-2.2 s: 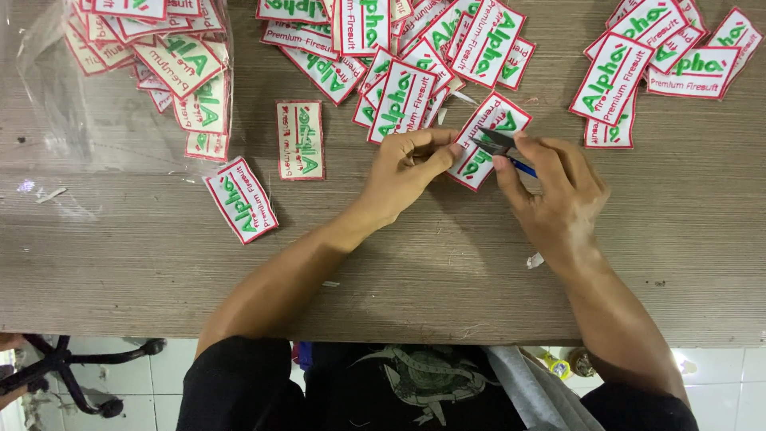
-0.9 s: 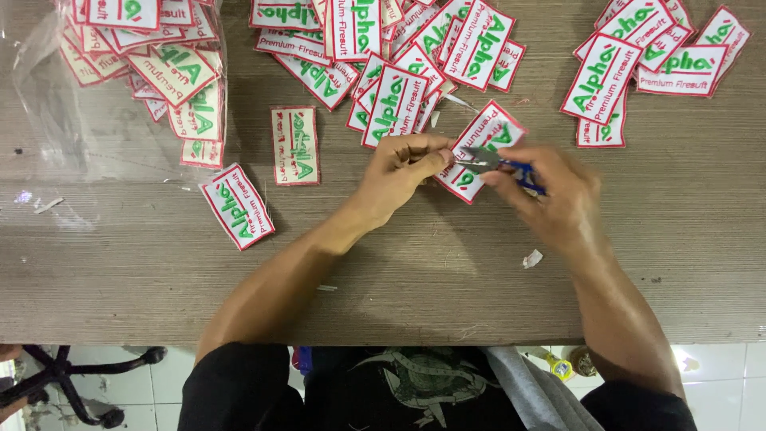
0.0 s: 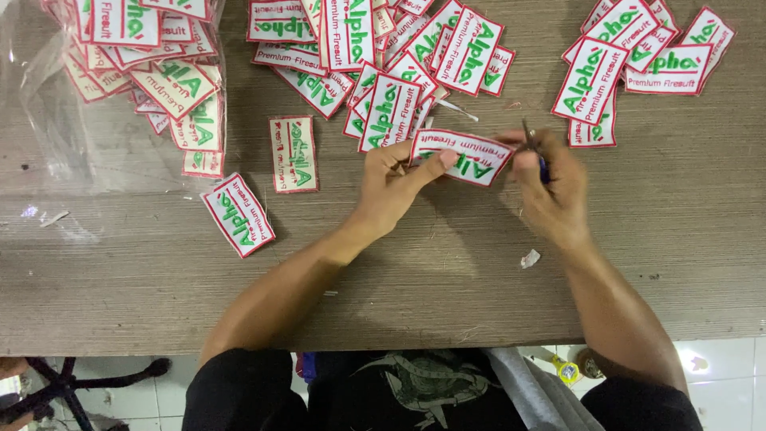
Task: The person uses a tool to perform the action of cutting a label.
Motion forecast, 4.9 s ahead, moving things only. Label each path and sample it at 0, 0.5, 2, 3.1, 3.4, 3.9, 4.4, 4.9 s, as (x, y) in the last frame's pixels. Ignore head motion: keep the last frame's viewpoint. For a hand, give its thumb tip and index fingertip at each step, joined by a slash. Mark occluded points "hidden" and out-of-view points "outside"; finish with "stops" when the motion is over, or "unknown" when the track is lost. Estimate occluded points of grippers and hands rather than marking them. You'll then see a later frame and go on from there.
blue-handled thread snips: (536, 153) (524, 167) (531, 170) (495, 192) (557, 181) (507, 176) (503, 175) (500, 178)
left hand: (444, 161)/(441, 156) (466, 167)/(462, 166) (463, 171)/(461, 156) (460, 174)/(460, 191) (459, 162)/(461, 177) (465, 172)/(458, 155) (452, 167)/(440, 125) (453, 173)/(436, 120)
right hand: (520, 149)/(509, 141) (511, 159)/(510, 165) (498, 160)/(504, 174) (493, 175)/(488, 170) (574, 214)/(533, 165) (487, 170)/(513, 167) (479, 171)/(514, 170) (473, 175)/(508, 177)

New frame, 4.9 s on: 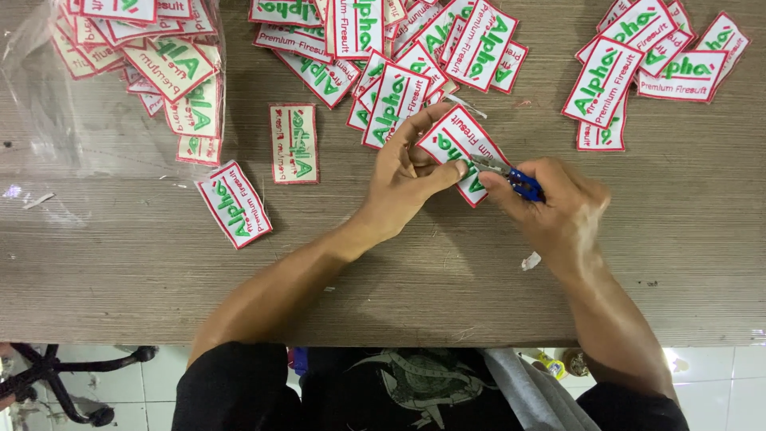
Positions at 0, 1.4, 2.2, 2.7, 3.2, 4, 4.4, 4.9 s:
blue-handled thread snips: (511, 177) (536, 173) (529, 173) (540, 176) (529, 163) (549, 165) (528, 166) (534, 170)
red-bordered white Alpha label: (464, 154) (464, 150) (453, 161) (468, 195) (459, 172) (460, 176) stops
left hand: (464, 170)/(448, 113) (461, 158)/(444, 112) (458, 177)/(433, 130) (471, 206)/(481, 183) (467, 176)/(468, 148) (469, 175)/(473, 152) (467, 169)/(472, 152) (470, 175)/(476, 156)
right hand: (483, 172)/(519, 176) (518, 169)/(530, 157) (493, 172)/(499, 169) (503, 171)/(507, 176) (514, 163)/(533, 149) (524, 167)/(550, 150) (514, 163)/(537, 158) (518, 167)/(542, 160)

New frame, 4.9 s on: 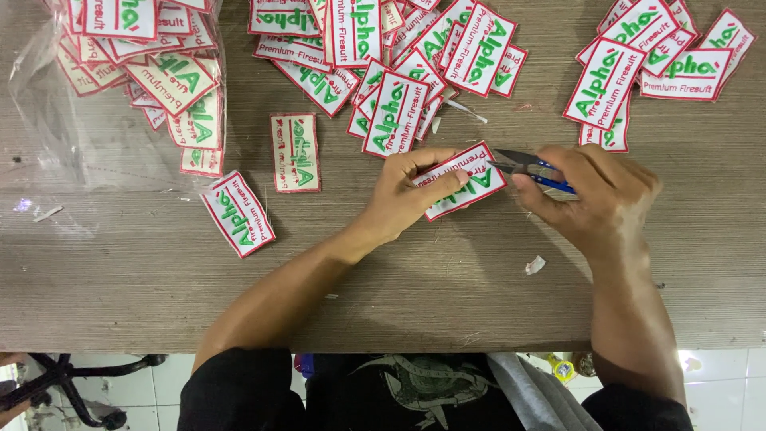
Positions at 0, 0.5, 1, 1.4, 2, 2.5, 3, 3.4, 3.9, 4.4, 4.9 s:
blue-handled thread snips: (533, 170) (531, 174) (528, 175) (526, 173) (520, 186) (528, 185) (561, 171) (524, 189) (520, 191) (520, 190) (514, 180)
red-bordered white Alpha label: (460, 181) (461, 187) (460, 187) (465, 193) (461, 201) (458, 189) (460, 182) (465, 181) (463, 181) (465, 184) (462, 167)
left hand: (468, 177)/(474, 157) (472, 185)/(478, 169) (472, 183)/(479, 161) (476, 186)/(485, 180) (472, 200)/(481, 190) (470, 185)/(484, 149) (468, 178)/(473, 152) (464, 180)/(466, 130) (465, 180)/(465, 131) (465, 181)/(466, 132) (460, 164)/(451, 116)
right hand: (516, 168)/(540, 160) (512, 171)/(536, 163) (515, 172)/(541, 169) (512, 173)/(535, 164) (507, 196)/(531, 182) (513, 190)/(538, 178) (543, 176)/(563, 159) (505, 189)/(536, 181) (501, 192)/(536, 185) (501, 188)/(532, 189) (496, 182)/(528, 175)

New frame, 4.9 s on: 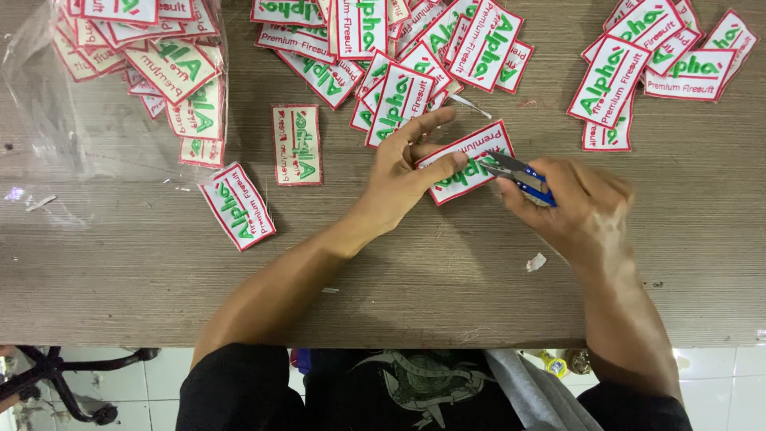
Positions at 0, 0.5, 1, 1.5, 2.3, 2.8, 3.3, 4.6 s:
blue-handled thread snips: (518, 176) (523, 177) (517, 177) (530, 174) (565, 166) (619, 143) (541, 159) (509, 162)
red-bordered white Alpha label: (467, 162) (470, 162) (471, 160) (480, 153) (481, 177) (499, 165) (497, 167) (489, 158)
left hand: (465, 158)/(457, 110) (467, 156)/(454, 112) (468, 150)/(460, 114) (470, 148)/(470, 125) (395, 118)/(444, 97) (487, 197)/(488, 177) (492, 197)/(489, 182) (479, 157)/(476, 160)
right hand: (500, 177)/(532, 171) (505, 178)/(529, 173) (496, 178)/(523, 174) (511, 169)/(531, 175) (515, 166)/(546, 181) (613, 131)/(583, 145) (520, 148)/(519, 167) (497, 163)/(524, 152)

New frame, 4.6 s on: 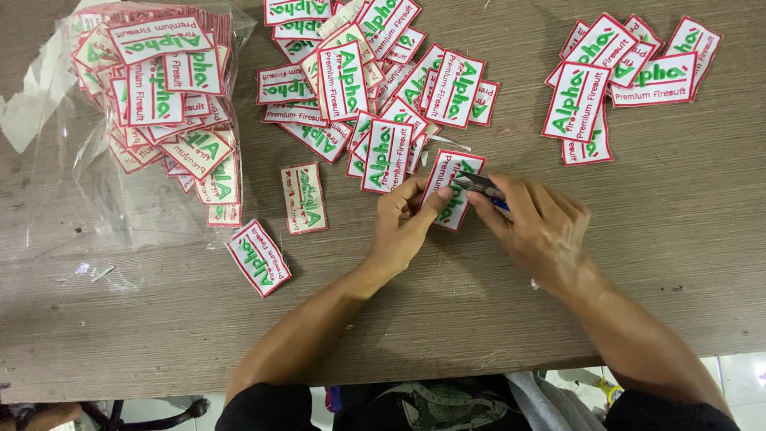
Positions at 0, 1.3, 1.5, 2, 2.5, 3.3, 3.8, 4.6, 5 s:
blue-handled thread snips: (481, 189) (485, 195) (482, 196) (518, 175) (543, 168) (570, 169) (507, 164) (509, 171) (540, 154)
red-bordered white Alpha label: (452, 189) (454, 194) (451, 192) (452, 193) (486, 183) (584, 102) stops
red-bordered white Alpha label: (387, 156) (387, 156) (387, 156) (387, 156) (387, 156) (397, 155) (464, 187) (461, 195) (475, 154)
left hand: (453, 188)/(453, 191) (445, 191)/(444, 200) (444, 186)/(445, 197) (449, 190)/(449, 201) (473, 219)/(473, 203) (399, 157)/(367, 121) (446, 181)/(444, 177) (450, 204)/(436, 188) (397, 150)/(392, 129)
right hand: (471, 191)/(493, 179) (472, 197)/(494, 192) (468, 199)/(488, 195) (501, 179)/(506, 171) (516, 149)/(521, 169) (549, 148)/(551, 150) (475, 156)/(487, 149) (482, 168)/(489, 174) (507, 145)/(521, 160)

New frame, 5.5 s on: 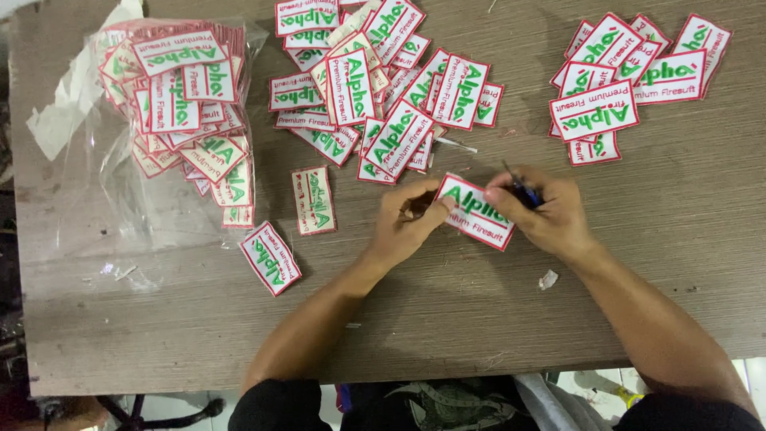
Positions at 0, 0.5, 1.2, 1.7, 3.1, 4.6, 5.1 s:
blue-handled thread snips: (522, 189) (505, 197) (505, 197) (518, 200) (519, 202) (525, 201) (518, 204)
red-bordered white Alpha label: (475, 212) (481, 217) (481, 220) (483, 221) (488, 229) stops
left hand: (457, 202)/(449, 187) (457, 198)/(458, 193) (460, 199)/(462, 191) (460, 198)/(466, 192) (464, 202)/(468, 198) stops
right hand: (486, 192)/(491, 186) (485, 195)/(488, 208) (490, 194)/(491, 210) (489, 198)/(489, 209) (485, 196)/(484, 210) (491, 195)/(495, 213) (482, 196)/(490, 216)

